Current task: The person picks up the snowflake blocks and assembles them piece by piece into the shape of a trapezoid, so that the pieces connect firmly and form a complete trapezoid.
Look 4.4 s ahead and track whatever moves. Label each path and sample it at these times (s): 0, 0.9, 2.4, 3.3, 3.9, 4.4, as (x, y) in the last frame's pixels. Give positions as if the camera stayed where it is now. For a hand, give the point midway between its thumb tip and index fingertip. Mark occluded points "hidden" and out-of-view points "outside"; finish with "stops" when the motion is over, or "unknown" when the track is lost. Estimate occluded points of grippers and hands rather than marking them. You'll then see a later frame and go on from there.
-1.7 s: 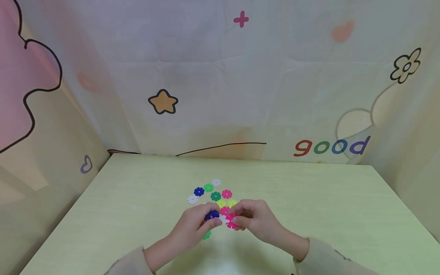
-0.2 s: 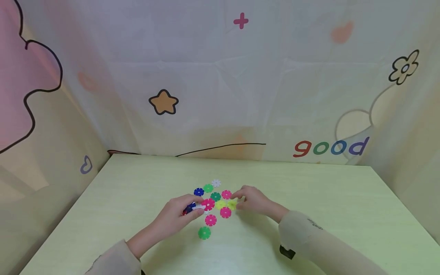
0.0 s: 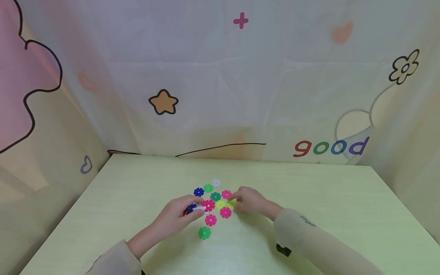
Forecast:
multicolored snowflake block chain: (190, 209) (192, 210) (204, 216) (212, 220) (213, 223) (211, 225)
yellow snowflake block: (232, 204) (251, 209) (235, 213) (237, 220) (239, 222) (236, 216)
left hand: (210, 203) (210, 204) (221, 212) (226, 217) (230, 219) (232, 212)
right hand: (232, 201) (249, 204) (235, 206) (236, 212) (237, 211) (234, 203)

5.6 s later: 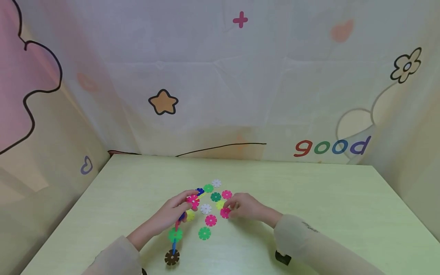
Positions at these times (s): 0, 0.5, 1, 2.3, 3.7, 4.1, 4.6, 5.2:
multicolored snowflake block chain: (182, 217) (182, 218) (183, 219) (194, 218) (200, 223) (202, 222) (173, 223) (166, 221)
yellow snowflake block: (201, 194) (199, 195) (203, 199) (216, 214) (220, 222) (220, 218) (195, 200) (188, 199)
pink snowflake block: (225, 212) (225, 211) (224, 211) (229, 211) (230, 219) (229, 214) (202, 195) (192, 192)
left hand: (200, 193) (199, 194) (201, 196) (218, 210) (223, 220) (225, 215) (201, 199) (193, 197)
right hand: (227, 208) (226, 209) (226, 207) (230, 203) (232, 212) (230, 207) (225, 184) (217, 177)

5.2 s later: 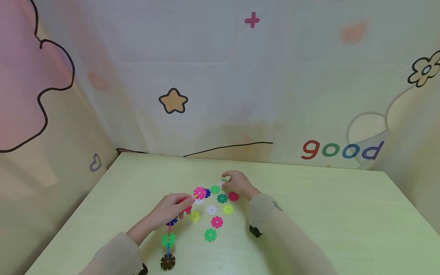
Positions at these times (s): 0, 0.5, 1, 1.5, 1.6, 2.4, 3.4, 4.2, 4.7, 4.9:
multicolored snowflake block chain: (173, 221) (173, 221) (178, 222) (190, 226) (193, 228) (212, 237) (214, 237) (216, 236) (219, 235) (220, 234)
yellow snowflake block: (195, 199) (195, 199) (196, 195) (206, 197) (209, 197) (221, 204) (222, 204) (224, 203) (223, 201) (223, 199)
pink snowflake block: (199, 192) (200, 193) (200, 189) (209, 190) (211, 191) (222, 195) (223, 196) (224, 195) stops
white snowflake block: (223, 185) (224, 185) (235, 193) (240, 199) (240, 199) (235, 203) (237, 202) (233, 203) (231, 201) (230, 200)
left hand: (199, 197) (200, 198) (203, 192) (212, 194) (215, 195) (227, 200) (227, 194) (228, 192) (228, 189) (227, 188)
right hand: (223, 178) (224, 183) (236, 187) (241, 192) (241, 192) (236, 197) (237, 197) (231, 199) (231, 196) (230, 195)

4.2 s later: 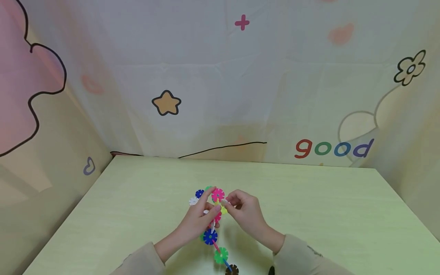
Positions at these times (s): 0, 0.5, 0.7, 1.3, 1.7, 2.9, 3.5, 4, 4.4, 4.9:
multicolored snowflake block chain: (210, 236) (214, 234) (215, 234) (216, 235) (229, 241) (209, 239) (210, 239) (212, 239) (212, 236) (221, 233)
yellow snowflake block: (218, 203) (217, 201) (217, 199) (218, 201) (217, 212) (195, 214) (195, 214) (196, 213) (193, 213) hidden
pink snowflake block: (218, 195) (217, 193) (216, 192) (217, 194) (214, 203) (190, 206) (191, 206) (193, 206) (193, 205) (201, 207)
white snowflake block: (225, 202) (223, 200) (222, 199) (222, 199) (221, 206) (199, 207) (200, 208) (201, 210) (202, 208) (210, 208)
left hand: (222, 192) (222, 189) (221, 188) (222, 190) (223, 197) (202, 200) (202, 200) (205, 200) (206, 200) (216, 203)
right hand: (225, 198) (225, 196) (224, 195) (225, 196) (224, 202) (230, 197) (230, 199) (233, 200) (238, 198) (233, 200)

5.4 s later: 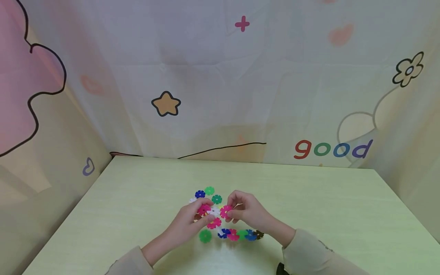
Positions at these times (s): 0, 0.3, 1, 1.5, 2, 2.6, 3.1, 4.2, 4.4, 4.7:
multicolored snowflake block chain: (224, 233) (225, 233) (230, 235) (220, 226) (194, 196) (192, 195) (193, 196) (214, 221) (216, 224) (219, 225)
pink snowflake block: (204, 209) (205, 210) (208, 218) (195, 208) (168, 187) (166, 186) (167, 186) (190, 204) (193, 206) (197, 209)
white snowflake block: (214, 212) (215, 213) (219, 219) (206, 208) (177, 184) (174, 183) (176, 183) (199, 203) (203, 206) (207, 208)
pink snowflake block: (226, 212) (226, 214) (229, 219) (217, 207) (186, 180) (183, 179) (184, 180) (209, 201) (213, 205) (217, 208)
yellow snowflake block: (223, 209) (223, 209) (223, 209) (223, 209) (223, 209) (223, 209) (224, 209) (243, 201) (239, 202) (233, 207)
left hand: (218, 205) (219, 206) (225, 212) (215, 204) (188, 179) (184, 179) (186, 179) (209, 199) (213, 202) (217, 205)
right hand: (228, 204) (227, 207) (230, 212) (230, 202) (230, 203) (223, 204) (225, 206) (244, 195) (240, 196) (235, 200)

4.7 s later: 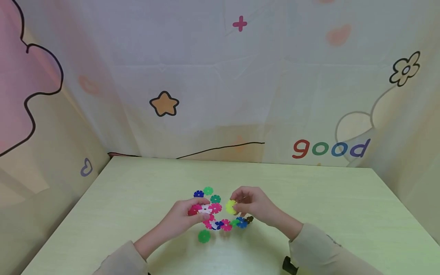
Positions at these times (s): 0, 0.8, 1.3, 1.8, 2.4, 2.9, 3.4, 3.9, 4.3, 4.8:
multicolored snowflake block chain: (217, 225) (222, 225) (224, 226) (224, 225) (220, 225) (191, 196) (181, 191) (182, 192) (185, 194) (194, 199)
pink snowflake block: (195, 209) (203, 218) hidden hidden hidden hidden hidden hidden hidden hidden
white snowflake block: (206, 209) (213, 219) (215, 220) (214, 219) (207, 218) (176, 191) (166, 186) (166, 187) (170, 188) (177, 192)
pink snowflake block: (216, 208) (222, 218) (224, 218) (223, 217) (216, 214) (182, 186) (173, 179) (173, 181) (176, 182) (185, 187)
yellow snowflake block: (232, 207) (233, 216) (233, 218) (233, 216) (226, 215) (192, 183) (181, 177) (182, 178) (185, 179) (193, 185)
dark green snowflake block: (215, 199) (215, 199) (215, 199) (215, 199) (215, 199) (215, 199) (215, 199) (215, 200) (224, 206) (243, 201)
left hand: (215, 205) (220, 213) (222, 215) (224, 214) (219, 213) (189, 186) (180, 179) (180, 180) (183, 182) (191, 187)
right hand: (233, 200) (233, 208) (234, 209) (233, 208) (231, 200) (225, 193) (218, 193) (216, 196) (225, 202) (244, 195)

